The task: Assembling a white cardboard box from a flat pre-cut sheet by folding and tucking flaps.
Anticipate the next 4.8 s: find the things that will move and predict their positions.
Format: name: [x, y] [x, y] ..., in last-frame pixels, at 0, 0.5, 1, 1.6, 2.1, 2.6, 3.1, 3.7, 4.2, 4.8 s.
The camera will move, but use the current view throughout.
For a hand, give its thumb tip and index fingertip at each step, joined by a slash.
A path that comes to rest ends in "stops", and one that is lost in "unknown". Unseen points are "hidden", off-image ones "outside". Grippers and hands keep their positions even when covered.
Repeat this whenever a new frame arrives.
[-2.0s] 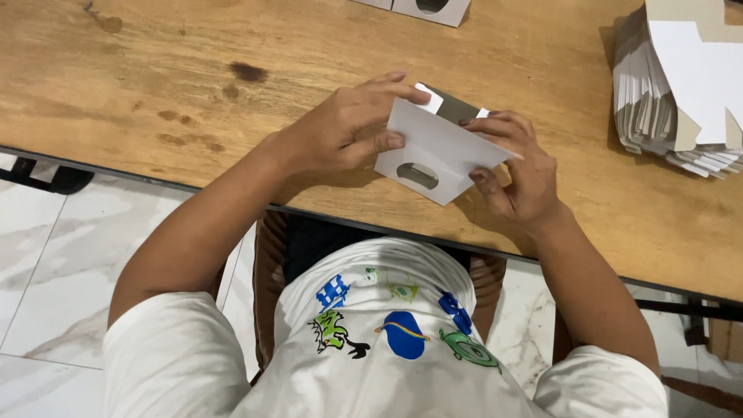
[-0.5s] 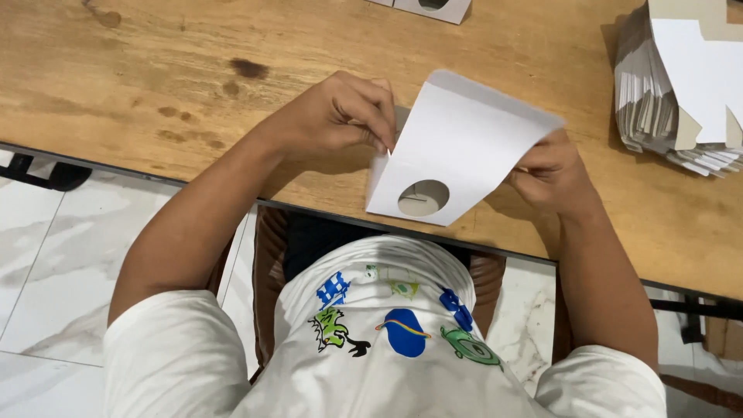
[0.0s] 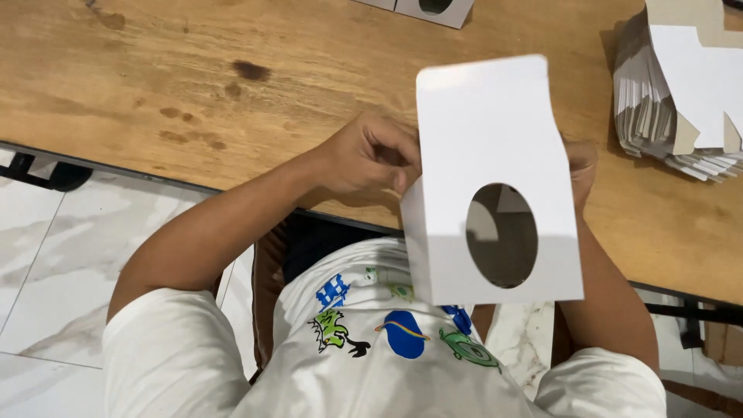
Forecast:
white cardboard box with oval window: [493, 203] [480, 181] [464, 182] [438, 176] [431, 205] [441, 193] [442, 167] [444, 150] [447, 128] [445, 121]
left hand: [416, 193]/[427, 183] [424, 144]/[426, 138] [424, 118]/[430, 133] [401, 105]/[402, 121] [416, 148]/[431, 191] [433, 184]/[433, 153] [429, 178]/[432, 146] [427, 154]/[441, 134] [432, 145]/[412, 93] [447, 171]/[438, 169]
right hand: [501, 187]/[517, 196] [516, 167]/[519, 175] [495, 184]/[490, 178] [504, 187]/[483, 167] [462, 253]/[445, 216] [484, 233]/[494, 169] [463, 194]/[459, 152] [470, 170]/[537, 102] [477, 143]/[480, 117] [454, 156]/[452, 159]

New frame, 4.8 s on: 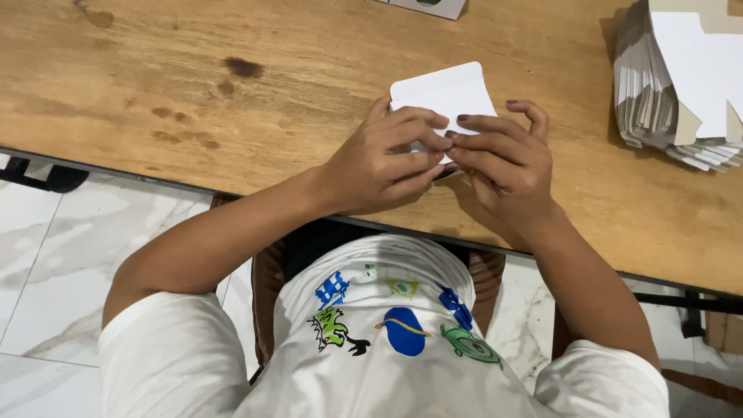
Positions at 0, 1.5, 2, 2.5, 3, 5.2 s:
white cardboard box with oval window: [441, 116] [438, 112] [430, 114] [438, 118] [442, 123] [370, 10]
left hand: [444, 167]/[435, 166] [411, 103]/[412, 103] [423, 139]/[427, 100] [431, 159]/[436, 132] [435, 157]/[442, 120] unknown
right hand: [451, 151]/[449, 155] [476, 153]/[466, 123] [475, 138]/[456, 129] [461, 145]/[457, 136] [475, 128]/[471, 130] [400, 53]/outside

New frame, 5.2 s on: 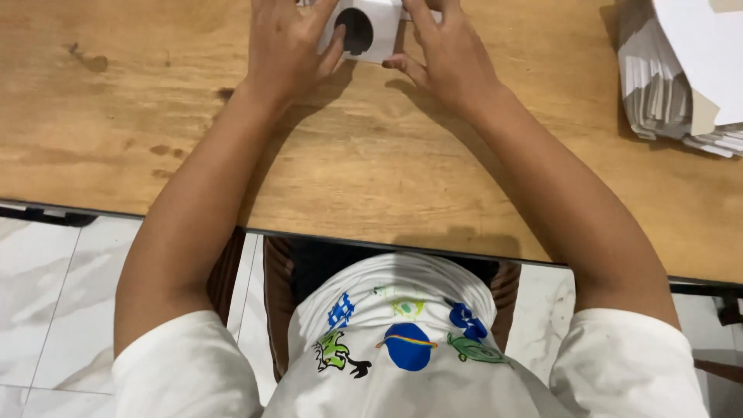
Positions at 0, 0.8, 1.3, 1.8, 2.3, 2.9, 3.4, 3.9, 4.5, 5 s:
white pre-cut cardboard box blank: [706, 52] [737, 55] [740, 54] outside outside [533, 162] [565, 157] [541, 158] [529, 158] [532, 152]
right hand: [392, 63]/outside outside [683, 69]/[708, 60] [740, 56]/[738, 72] outside [532, 192]/[514, 105] [514, 163]/[517, 81] [494, 174]/[497, 86] [495, 156]/[475, 112] [487, 134]/[466, 128]

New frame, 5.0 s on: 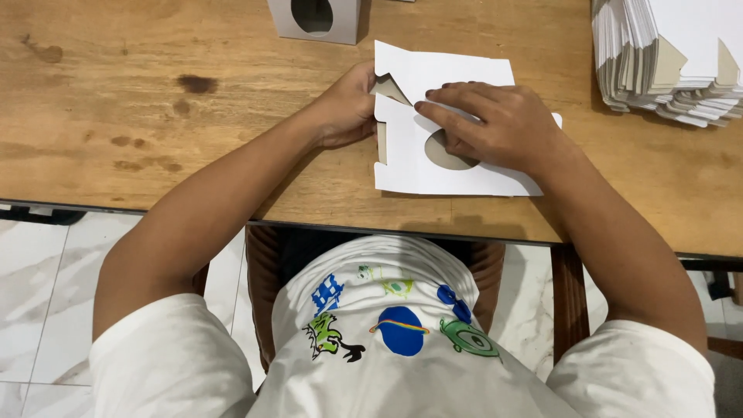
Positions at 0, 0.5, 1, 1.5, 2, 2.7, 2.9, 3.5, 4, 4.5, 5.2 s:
white pre-cut cardboard box blank: [455, 125] [455, 128] [451, 129] [454, 136] [464, 131] [478, 111] [463, 112] [441, 117] [433, 126] [428, 122] [441, 86]
left hand: [409, 112]/[419, 84] [410, 114]/[418, 87] [398, 109]/[420, 81] [414, 127]/[430, 88] [418, 122]/[426, 82] [417, 118]/[436, 124] [414, 144]/[422, 147] [411, 174]/[422, 156] [421, 157]/[441, 128] [429, 151]/[446, 129] [429, 120]/[448, 113]
right hand: [447, 114]/[424, 108] [436, 114]/[419, 92] [453, 116]/[443, 89] [455, 131]/[431, 88] [474, 142]/[453, 56] [501, 101]/[477, 48] [487, 107]/[465, 53] [461, 136]/[463, 80] [468, 102]/[459, 101] [414, 136]/[409, 114] [434, 133]/[443, 120]

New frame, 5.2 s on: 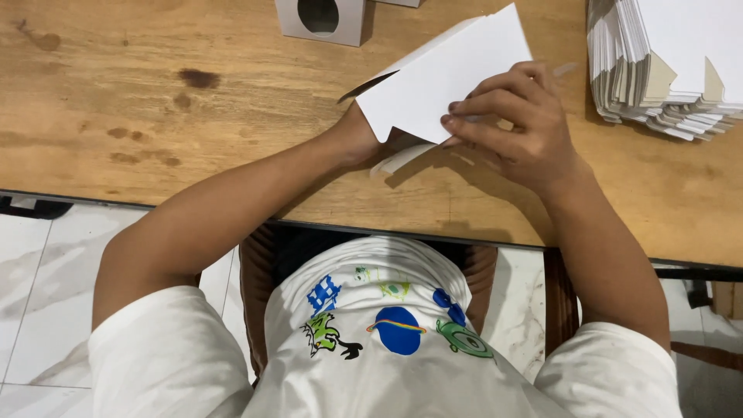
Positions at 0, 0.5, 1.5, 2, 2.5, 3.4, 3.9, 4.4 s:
white pre-cut cardboard box blank: [447, 91] [446, 140] [442, 144] [442, 139] [435, 137] [438, 137] [453, 123] [454, 81]
left hand: [434, 124]/[452, 117] [450, 196]/[461, 171] [426, 168]/[437, 160] [429, 165]/[444, 147] [421, 161]/[435, 145] [428, 162]/[440, 145] [433, 153]/[446, 105] [428, 136]/[447, 116]
right hand: [440, 136]/[449, 124] [464, 135]/[459, 119] [444, 134]/[449, 135] [468, 136]/[455, 105] [461, 107]/[464, 119] [437, 129]/[438, 137] [477, 136]/[478, 130] [451, 170]/[465, 143]

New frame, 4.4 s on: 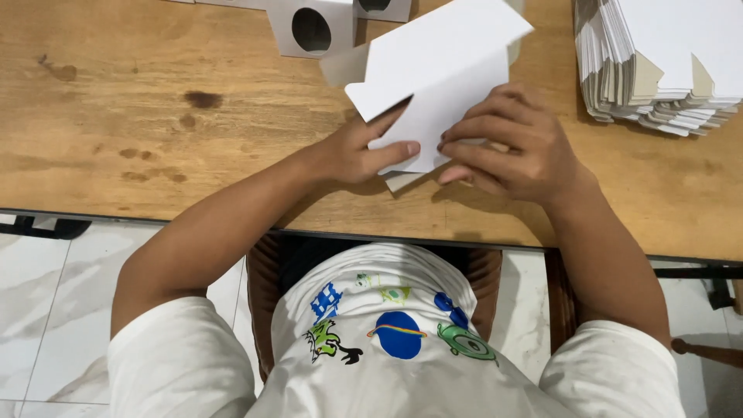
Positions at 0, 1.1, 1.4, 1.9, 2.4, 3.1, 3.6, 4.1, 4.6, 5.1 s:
white pre-cut cardboard box blank: [435, 91] [451, 92] [449, 91] [454, 107] [459, 78] [434, 84] [440, 89] [433, 99] [435, 95] [427, 96]
left hand: [415, 144]/[433, 124] [416, 140]/[441, 117] [418, 139]/[440, 120] [435, 172]/[441, 144] [362, 135]/[348, 28] [400, 157]/[346, 32] [400, 181]/[404, 88] [383, 187]/[412, 91] [398, 120]/[396, 77] [406, 109]/[387, 77]
right hand: [436, 175]/[448, 148] [465, 105]/[476, 91] [475, 92]/[474, 97] [465, 131]/[481, 68] [501, 134]/[559, 27] [450, 150]/[497, 75] [496, 133]/[476, 66] [472, 145]/[437, 98] [470, 148]/[441, 136] [465, 156]/[436, 139]

